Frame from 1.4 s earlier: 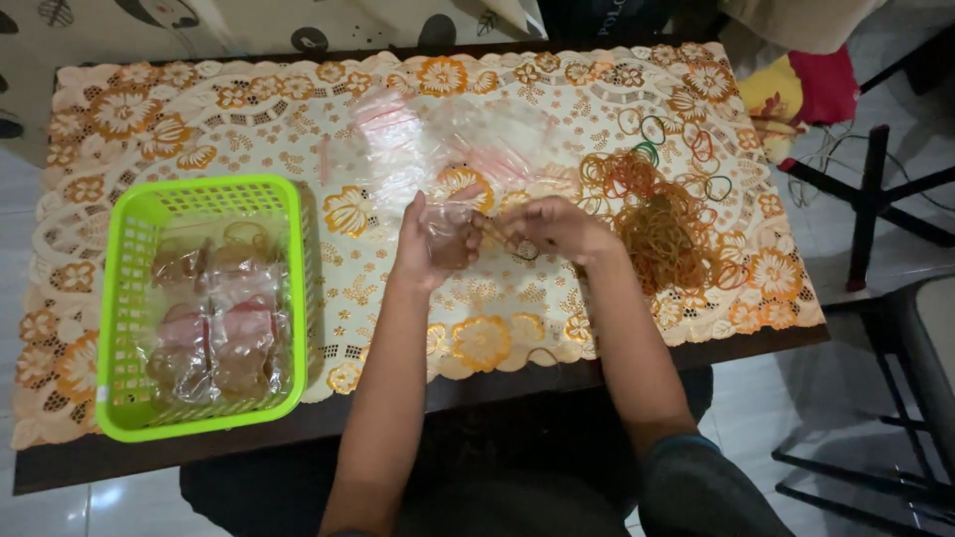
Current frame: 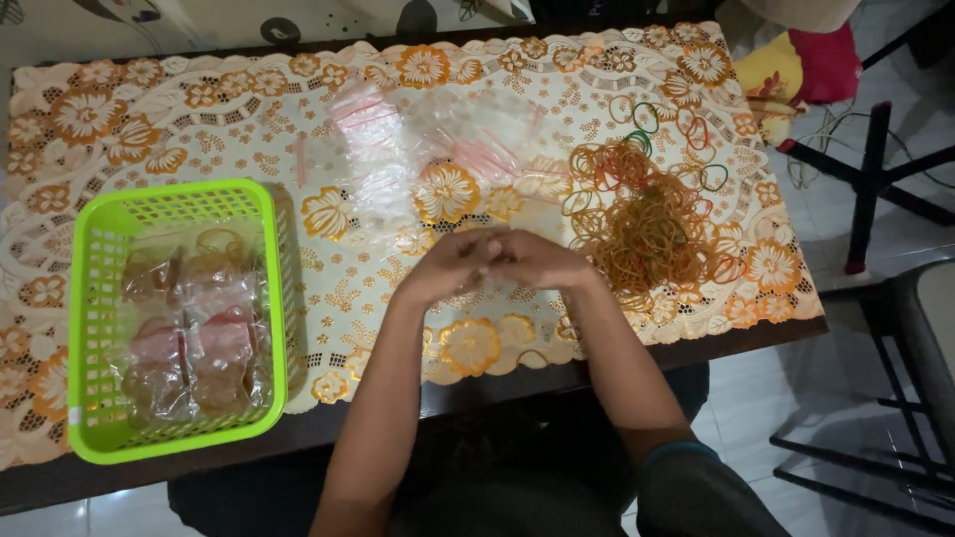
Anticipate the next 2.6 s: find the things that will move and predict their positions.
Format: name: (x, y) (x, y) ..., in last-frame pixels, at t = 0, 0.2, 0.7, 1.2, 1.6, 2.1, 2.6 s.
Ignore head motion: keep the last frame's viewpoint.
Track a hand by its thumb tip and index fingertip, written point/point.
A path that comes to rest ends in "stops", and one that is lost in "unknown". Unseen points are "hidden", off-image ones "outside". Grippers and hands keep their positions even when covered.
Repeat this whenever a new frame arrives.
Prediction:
small clear zip bag: (485, 263) (488, 258) (486, 263) (486, 267) (485, 262) (482, 248) (473, 234)
left hand: (499, 239)/(511, 230) (500, 237)/(505, 223) (484, 240)/(499, 235) (491, 231)/(508, 236) (491, 226)/(502, 240) (484, 230)/(496, 231) (453, 210)/(467, 215)
right hand: (487, 268)/(479, 274) (487, 266)/(482, 276) (480, 274)/(490, 287) (485, 283)/(498, 287) (482, 278)/(481, 281) (496, 235)/(494, 225) (478, 228)/(476, 210)

